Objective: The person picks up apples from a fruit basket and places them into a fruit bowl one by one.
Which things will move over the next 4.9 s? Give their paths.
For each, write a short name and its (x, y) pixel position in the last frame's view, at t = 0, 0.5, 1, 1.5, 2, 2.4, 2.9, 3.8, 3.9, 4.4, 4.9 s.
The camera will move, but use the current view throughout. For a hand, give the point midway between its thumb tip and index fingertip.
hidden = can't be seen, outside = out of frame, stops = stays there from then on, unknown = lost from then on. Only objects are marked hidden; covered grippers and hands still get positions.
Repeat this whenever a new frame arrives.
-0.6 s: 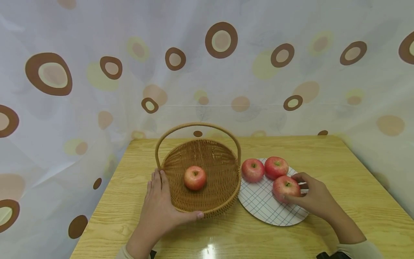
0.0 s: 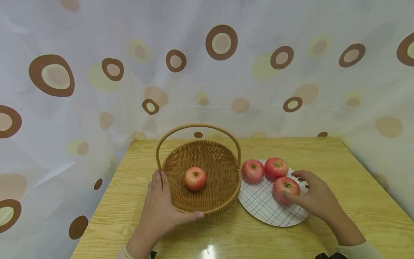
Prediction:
right hand: (288, 181) (275, 180) (259, 182) (243, 185) (229, 184) (218, 183) (209, 183) (200, 179) (199, 179) stops

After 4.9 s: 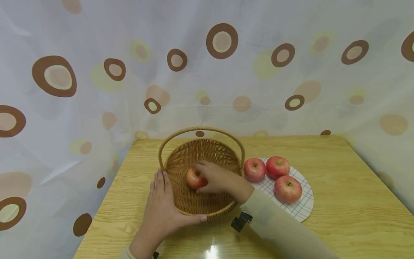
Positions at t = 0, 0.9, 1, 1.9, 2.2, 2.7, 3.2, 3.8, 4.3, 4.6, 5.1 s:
red apple: (197, 178) (198, 188) (198, 189) (198, 194) (198, 183) (213, 176) (229, 172) (248, 174) (261, 176) (262, 181) (260, 188)
right hand: (199, 176) (202, 184) (201, 186) (201, 192) (201, 180) (215, 175) (232, 171) (251, 173) (264, 176) (264, 181) (261, 186)

